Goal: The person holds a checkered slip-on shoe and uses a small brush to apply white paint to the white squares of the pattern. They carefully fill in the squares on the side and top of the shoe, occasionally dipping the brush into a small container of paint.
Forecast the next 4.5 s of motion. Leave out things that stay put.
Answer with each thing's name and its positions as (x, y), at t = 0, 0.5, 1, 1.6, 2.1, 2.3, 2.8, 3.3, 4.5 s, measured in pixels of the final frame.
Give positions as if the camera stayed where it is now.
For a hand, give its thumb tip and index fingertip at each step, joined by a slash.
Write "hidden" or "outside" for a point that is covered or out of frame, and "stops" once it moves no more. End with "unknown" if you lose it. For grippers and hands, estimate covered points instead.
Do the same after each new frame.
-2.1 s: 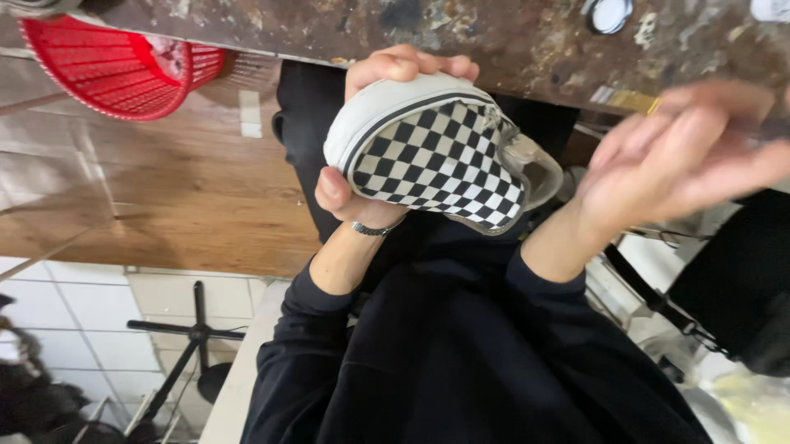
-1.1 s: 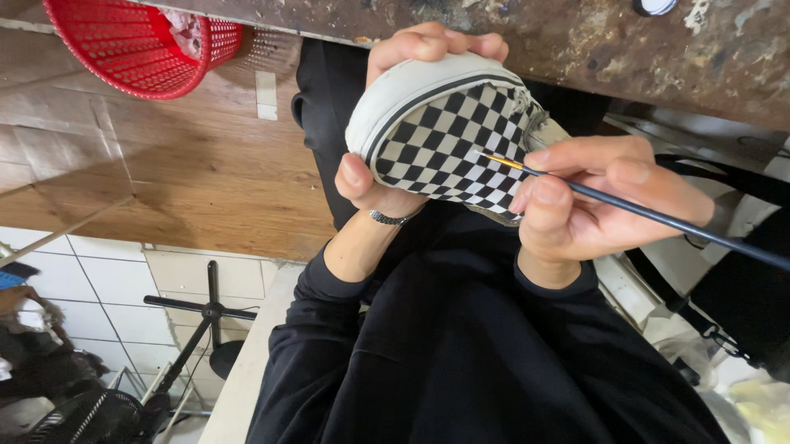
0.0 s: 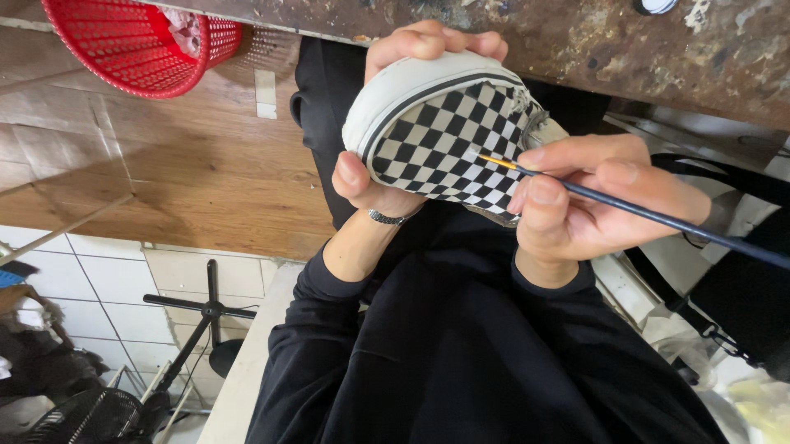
checkered slip-on shoe: (449, 136) (449, 133) hidden hidden hidden hidden (446, 136) (426, 168) (435, 88)
thin dark-handled paintbrush: (654, 216) (653, 213) (653, 214) (652, 218) (653, 212) (653, 209) (650, 215) outside outside
right hand: (551, 175)/(620, 164) (555, 176)/(622, 160) (546, 173)/(617, 163) (539, 177)/(616, 170) (543, 171)/(616, 164) (547, 171)/(616, 157) (548, 174)/(616, 165) outside outside

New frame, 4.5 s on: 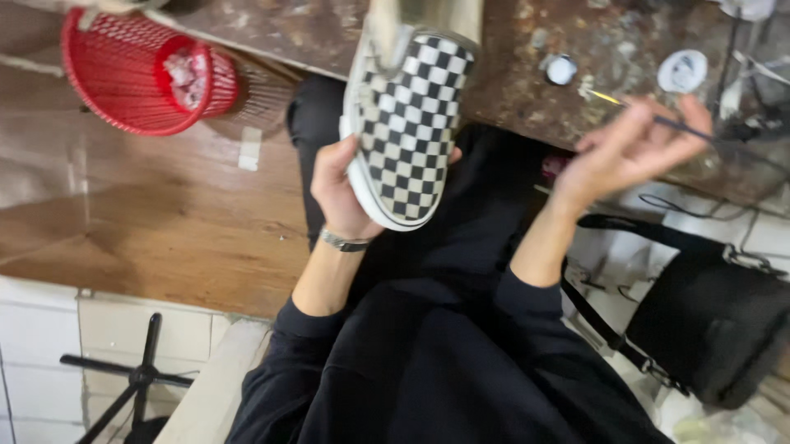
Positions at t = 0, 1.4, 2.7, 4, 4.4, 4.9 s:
thin dark-handled paintbrush: (681, 127) (606, 163) (553, 139) stops
left hand: (346, 142)/(398, 92) (359, 107)/(366, 63) (362, 112)/(384, 84) (361, 112)/(384, 84) (360, 112)/(376, 79) (360, 112)/(394, 101)
right hand: (652, 109)/(677, 106) (589, 155)/(568, 137) (512, 119)/(494, 124) stops

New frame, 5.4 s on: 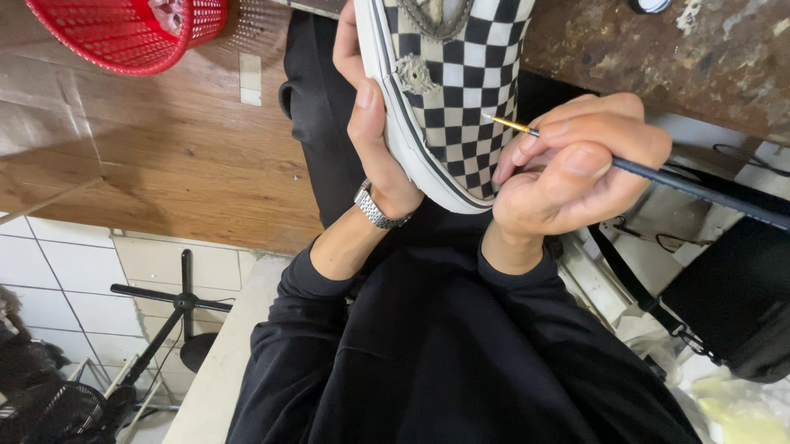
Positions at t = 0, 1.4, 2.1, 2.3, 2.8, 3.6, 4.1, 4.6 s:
checkered slip-on shoe: (449, 64) (449, 65) (449, 64) (449, 66) (450, 64) (458, 51) (458, 53) (460, 58)
thin dark-handled paintbrush: (660, 176) (661, 174) (666, 178) (658, 173) (666, 170) outside (780, 62) (685, 185)
left hand: (366, 91)/(376, 18) (365, 89)/(388, 35) (365, 90)/(402, 52) (364, 89)/(407, 58) (364, 89)/(412, 63) (377, 78)/(381, 10) (377, 80)/(380, 10) (378, 80)/(409, 43)
right hand: (600, 146)/(563, 129) (603, 147)/(562, 131) (607, 147)/(568, 128) (598, 148)/(558, 133) (612, 143)/(569, 130) (745, 21)/outside (775, 53)/(745, 22) (627, 149)/(604, 137)

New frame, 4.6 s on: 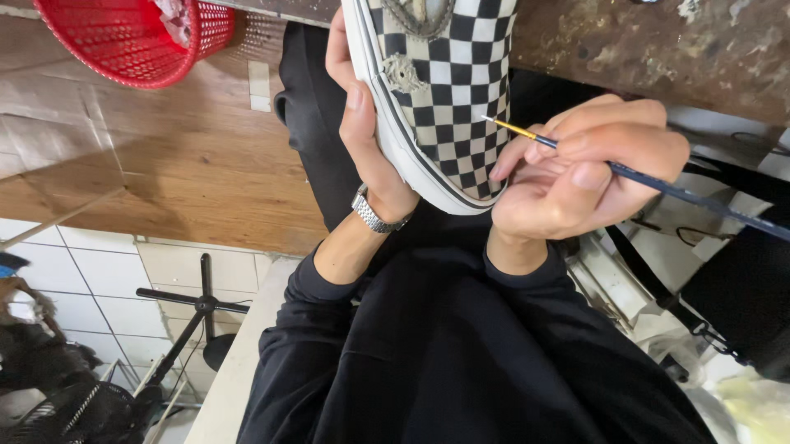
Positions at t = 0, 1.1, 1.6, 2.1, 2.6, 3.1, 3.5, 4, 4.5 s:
thin dark-handled paintbrush: (660, 186) (639, 179) stops
left hand: (355, 89)/(387, 50) (352, 91)/(351, 20) (353, 90)/(353, 20) (352, 90)/(356, 22) (353, 91)/(352, 21) (354, 94)/(353, 19) (353, 96)/(349, 15) (355, 97)/(347, 14) (353, 93)/(369, 33)
right hand: (600, 151)/(578, 138) (576, 144)/(559, 131) (573, 148)/(555, 139) (573, 148)/(557, 134) (576, 145)/(559, 136) (576, 148)/(562, 137) (576, 147)/(560, 138) stops

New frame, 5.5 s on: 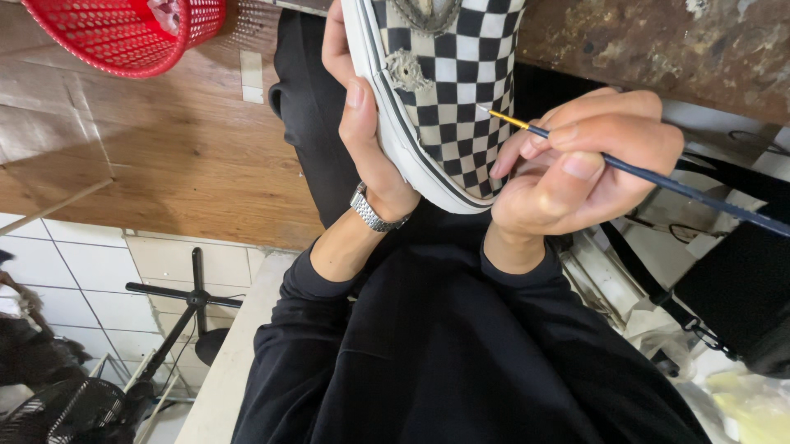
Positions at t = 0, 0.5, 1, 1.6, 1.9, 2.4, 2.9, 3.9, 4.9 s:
checkered slip-on shoe: (439, 59) (439, 59) (440, 59) (440, 59) (440, 60) (439, 59) (440, 61) (441, 50) (457, 35)
thin dark-handled paintbrush: (655, 179) (656, 178) (659, 179) (656, 179) (656, 181) (667, 177) (666, 179) outside outside
left hand: (357, 89)/(353, 7) (357, 88)/(360, 11) (357, 89)/(357, 10) (357, 87)/(385, 36) (356, 90)/(365, 20) (356, 91)/(351, 4) (357, 89)/(370, 23) (337, 65)/outside (345, 50)/(404, 46)
right hand: (595, 143)/(573, 127) (598, 146)/(575, 129) (597, 145)/(578, 131) (594, 145)/(575, 129) (595, 146)/(572, 130) (603, 140)/(584, 128) (599, 142)/(577, 134) (759, 130)/(727, 128) (765, 5)/outside

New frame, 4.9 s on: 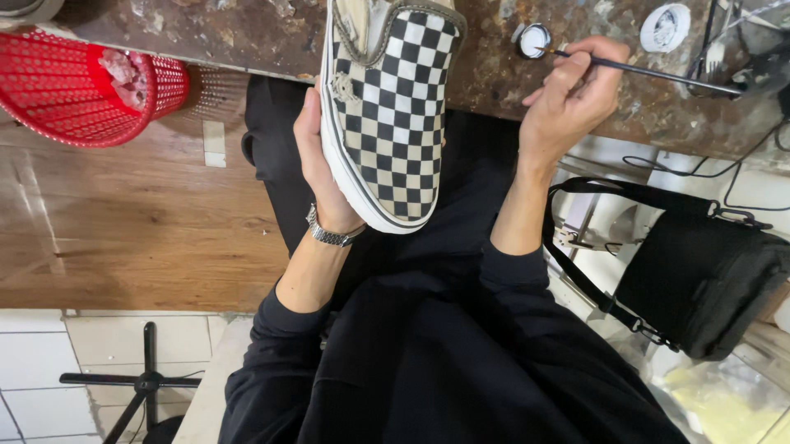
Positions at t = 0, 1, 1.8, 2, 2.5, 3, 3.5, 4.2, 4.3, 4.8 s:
checkered slip-on shoe: (390, 81) (405, 110) (387, 112) (386, 113) (385, 113) (385, 113) (392, 102) (335, 52) (321, 53) (329, 40)
thin dark-handled paintbrush: (639, 70) (555, 157) (512, 158) (509, 159) (507, 158) (509, 161) (643, 140) (691, 116) (691, 110) (675, 106)
left hand: (309, 95)/(353, 91) (331, 105)/(351, 69) (326, 128)/(330, 87) (325, 129)/(320, 82) (325, 130)/(319, 81) (327, 130)/(321, 82) (332, 135)/(343, 75) (365, 107)/(301, 60) (360, 105)/(290, 61) (359, 94)/(300, 77)
right hand: (589, 58)/(573, 53) (543, 152)/(517, 138) (476, 147)/(460, 146) (470, 148)/(457, 147) (467, 146)/(455, 148) (471, 150)/(457, 149) (645, 140)/(605, 124) (667, 104)/(630, 92) (663, 98)/(633, 86) (647, 91)/(627, 71)

